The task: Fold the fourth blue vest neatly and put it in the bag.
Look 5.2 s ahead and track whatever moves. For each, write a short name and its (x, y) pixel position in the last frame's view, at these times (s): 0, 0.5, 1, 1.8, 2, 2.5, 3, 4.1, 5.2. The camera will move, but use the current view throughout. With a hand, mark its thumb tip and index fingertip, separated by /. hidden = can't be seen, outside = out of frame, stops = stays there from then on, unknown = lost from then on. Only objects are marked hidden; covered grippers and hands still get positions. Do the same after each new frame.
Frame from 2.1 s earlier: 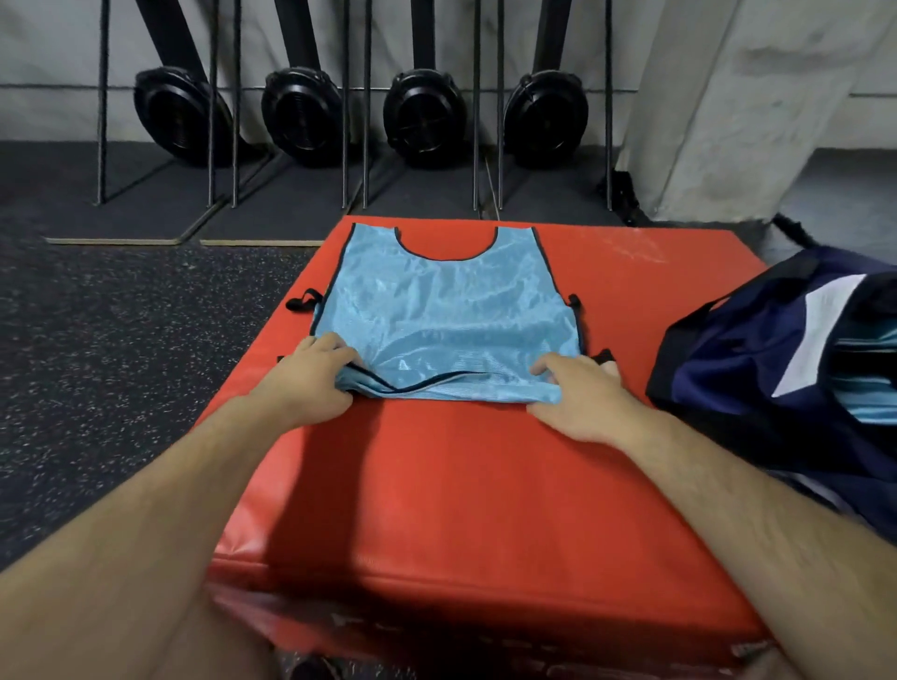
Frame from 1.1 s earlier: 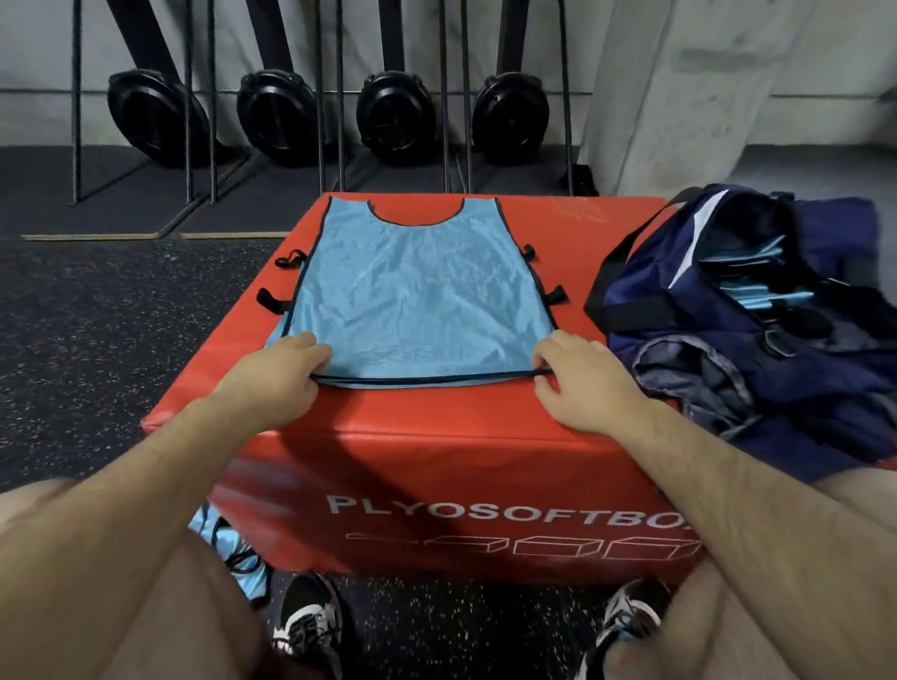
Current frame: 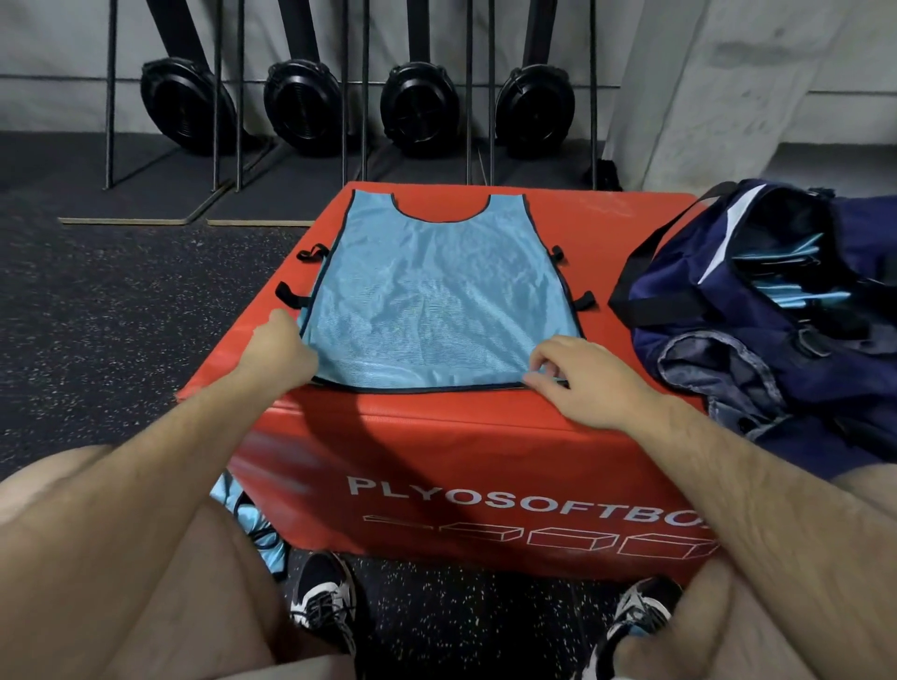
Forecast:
light blue vest with black trim: (439, 297) (436, 293) (437, 300) (436, 296) (436, 294) (439, 302) (437, 316) (439, 294) (439, 303)
left hand: (294, 352)/(287, 333) (274, 352)/(293, 341) (288, 365)/(285, 358) (285, 327)/(290, 331) (297, 295)/(304, 284) (340, 272)/(336, 264) (431, 278)/(424, 255) (525, 305)/(520, 277) (457, 378)/(454, 378)
right hand: (525, 377)/(535, 374) (567, 362)/(555, 360) (556, 384)/(559, 383) (333, 315)/(328, 293) (316, 324)/(322, 291) (359, 296)/(352, 294) (487, 287)/(499, 269) (533, 301)/(532, 273) (514, 383)/(501, 371)

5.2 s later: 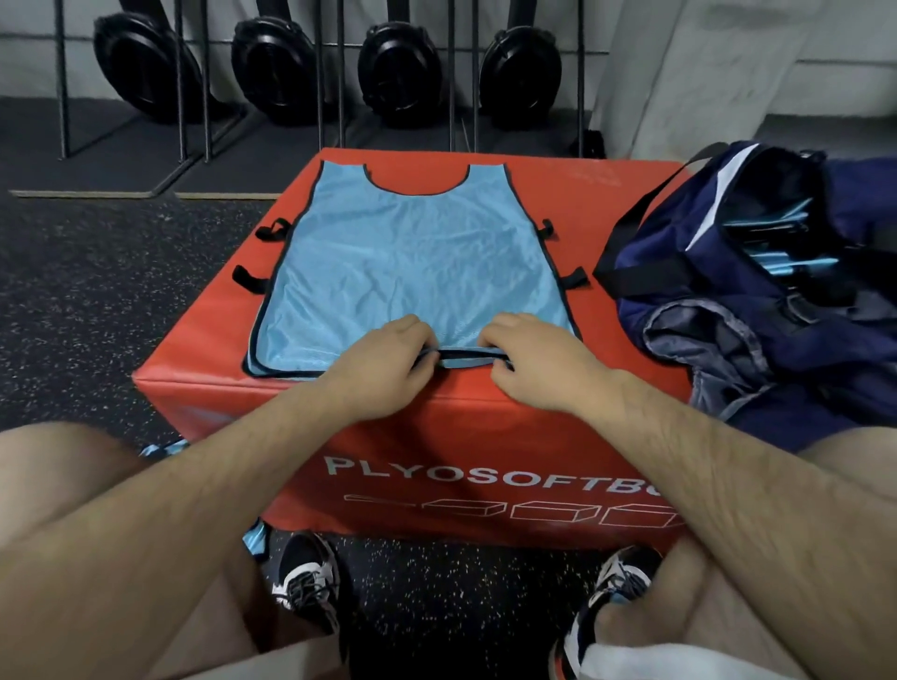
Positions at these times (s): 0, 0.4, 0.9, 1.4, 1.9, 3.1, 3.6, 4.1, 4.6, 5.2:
light blue vest with black trim: (413, 273) (412, 267) (415, 254) (400, 225) (413, 287) (417, 294) (415, 196) (421, 81) (421, 112) (430, 255)
left hand: (434, 354)/(430, 354) (412, 362)/(421, 341) (287, 332)/(288, 325) (245, 264)/(232, 263) (239, 203)/(236, 220) (315, 200)/(317, 205) (271, 105)/(276, 82) outside outside (304, 335)/(310, 316)
right hand: (493, 358)/(480, 345) (506, 336)/(500, 337) (556, 307)/(548, 306) (573, 262)/(579, 255) (578, 209)/(581, 210) (530, 204)/(513, 206) (566, 101)/(550, 89) outside outside (547, 329)/(542, 319)

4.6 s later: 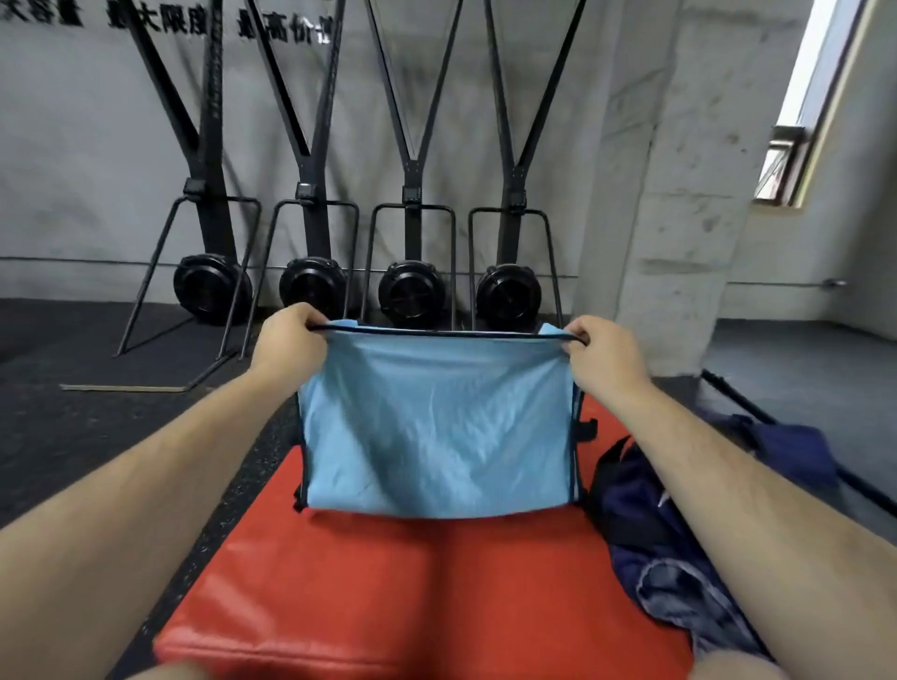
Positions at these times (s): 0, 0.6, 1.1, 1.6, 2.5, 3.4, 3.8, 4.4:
light blue vest with black trim: (440, 418) (441, 504) (440, 513) (439, 563) (449, 557) (448, 554) (440, 553) (424, 549)
left hand: (316, 339)/(326, 329) (323, 586)/(331, 564) (336, 574)/(349, 564) (346, 594)/(331, 614) (318, 500)/(309, 495) (330, 487)/(319, 469) (330, 496)/(309, 509) (300, 498)/(293, 501)
right hand: (569, 344)/(563, 346) (548, 580)/(542, 567) (554, 577)/(538, 560) (550, 610)/(567, 637) (313, 554)/(326, 515) (301, 572)/(315, 526) (281, 614)/(287, 584) (273, 606)/(265, 589)

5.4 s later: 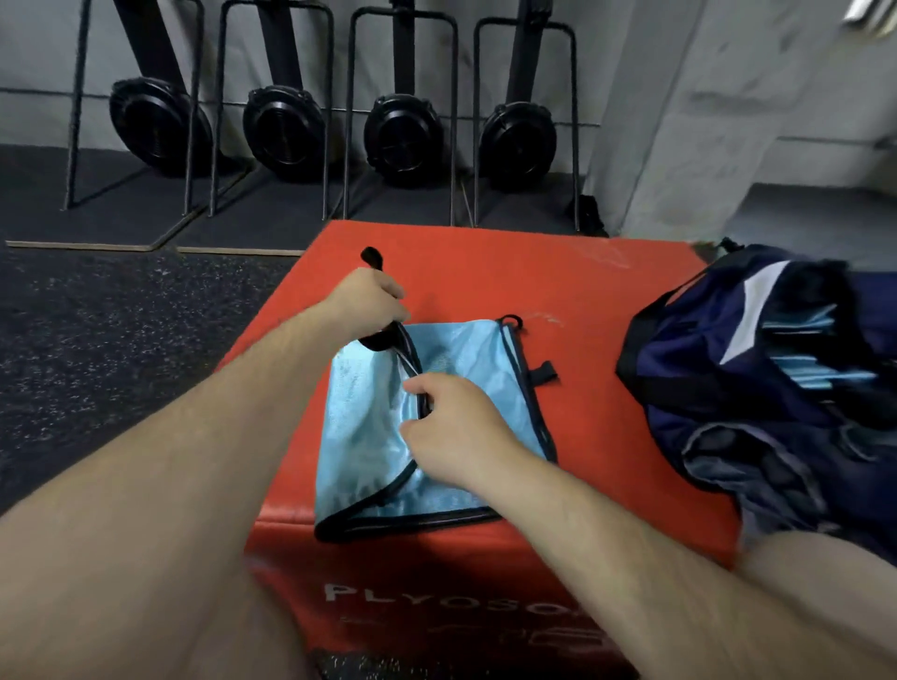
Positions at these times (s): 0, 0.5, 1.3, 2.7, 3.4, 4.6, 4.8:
light blue vest with black trim: (428, 421) (451, 421) (462, 423) (452, 426) (454, 417) (454, 414) (455, 405)
left hand: (409, 316)/(407, 300) (506, 346)/(507, 338) (543, 391)/(513, 336) (439, 349)/(433, 327) (452, 388)/(440, 358) (475, 533)/(472, 481) (464, 498)/(462, 480)
right hand: (415, 419)/(405, 372) (514, 450)/(499, 406) (511, 467)/(510, 414) (462, 362)/(474, 338) (464, 383)/(468, 354) (488, 540)/(471, 443) (483, 518)/(469, 459)

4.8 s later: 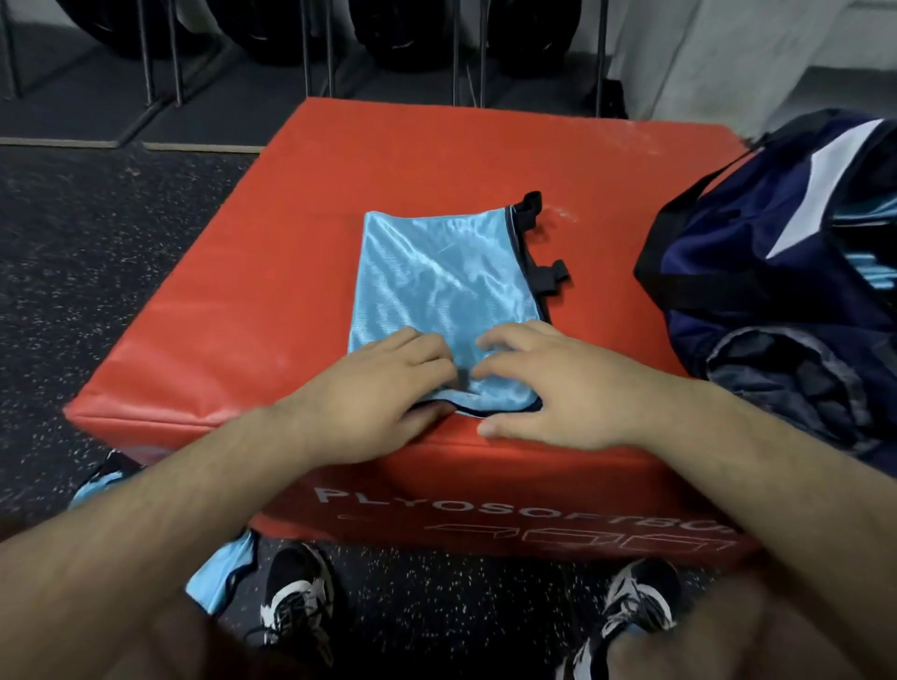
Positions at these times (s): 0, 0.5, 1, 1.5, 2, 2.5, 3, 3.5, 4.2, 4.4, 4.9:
light blue vest with black trim: (446, 304) (445, 301) (447, 295) (450, 356) (450, 318) (460, 321) (470, 323) (460, 320) (453, 320) (446, 322) (438, 318)
left hand: (454, 407)/(453, 388) (462, 405)/(444, 359) (400, 349)/(397, 327) (392, 383)/(378, 392) (397, 250)/(378, 260) (467, 293)/(452, 282) (441, 292)/(425, 256) (457, 292)/(451, 253) (423, 284)/(420, 251) (404, 283)/(403, 256) (383, 351)/(344, 338)
right hand: (475, 428)/(462, 366) (497, 378)/(481, 358) (516, 356)/(508, 329) (517, 400)/(541, 395) (510, 265)/(508, 249) (510, 271)/(509, 258) (519, 282)/(539, 253) (473, 298)/(479, 261) (466, 302)/(476, 261) (466, 308)/(463, 279) (504, 375)/(480, 363)

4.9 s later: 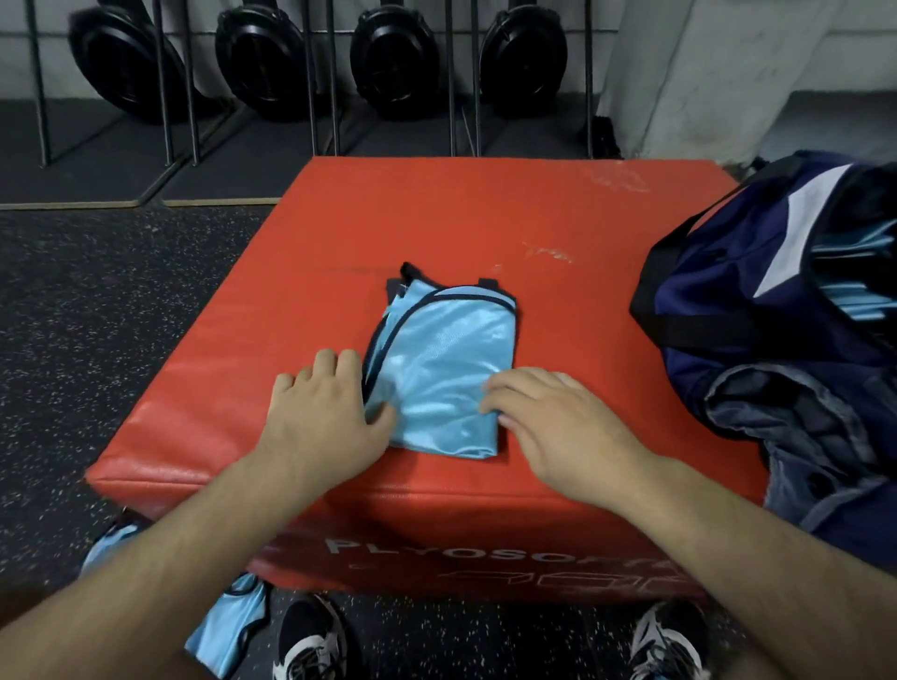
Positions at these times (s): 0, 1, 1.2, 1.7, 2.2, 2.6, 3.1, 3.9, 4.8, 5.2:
light blue vest with black trim: (440, 369) (462, 400) (461, 397) (464, 383) (465, 388) (460, 388) (461, 387) (458, 388) (452, 392) (491, 417)
left hand: (389, 404)/(351, 391) (415, 387)/(389, 407) (422, 363)/(395, 393) (478, 356)/(469, 335) (473, 358)/(469, 351) (468, 365)/(466, 328) (453, 358)/(440, 308) (469, 434)/(460, 361) (439, 360)/(395, 338) (463, 379)/(418, 303)
right hand: (507, 422)/(483, 411) (519, 393)/(532, 401) (519, 368)/(524, 385) (512, 339)/(520, 360) (498, 323)/(488, 319) (462, 341)/(453, 322) (475, 362)/(473, 316) (481, 423)/(473, 361) (443, 356)/(432, 334) (460, 386)/(493, 377)

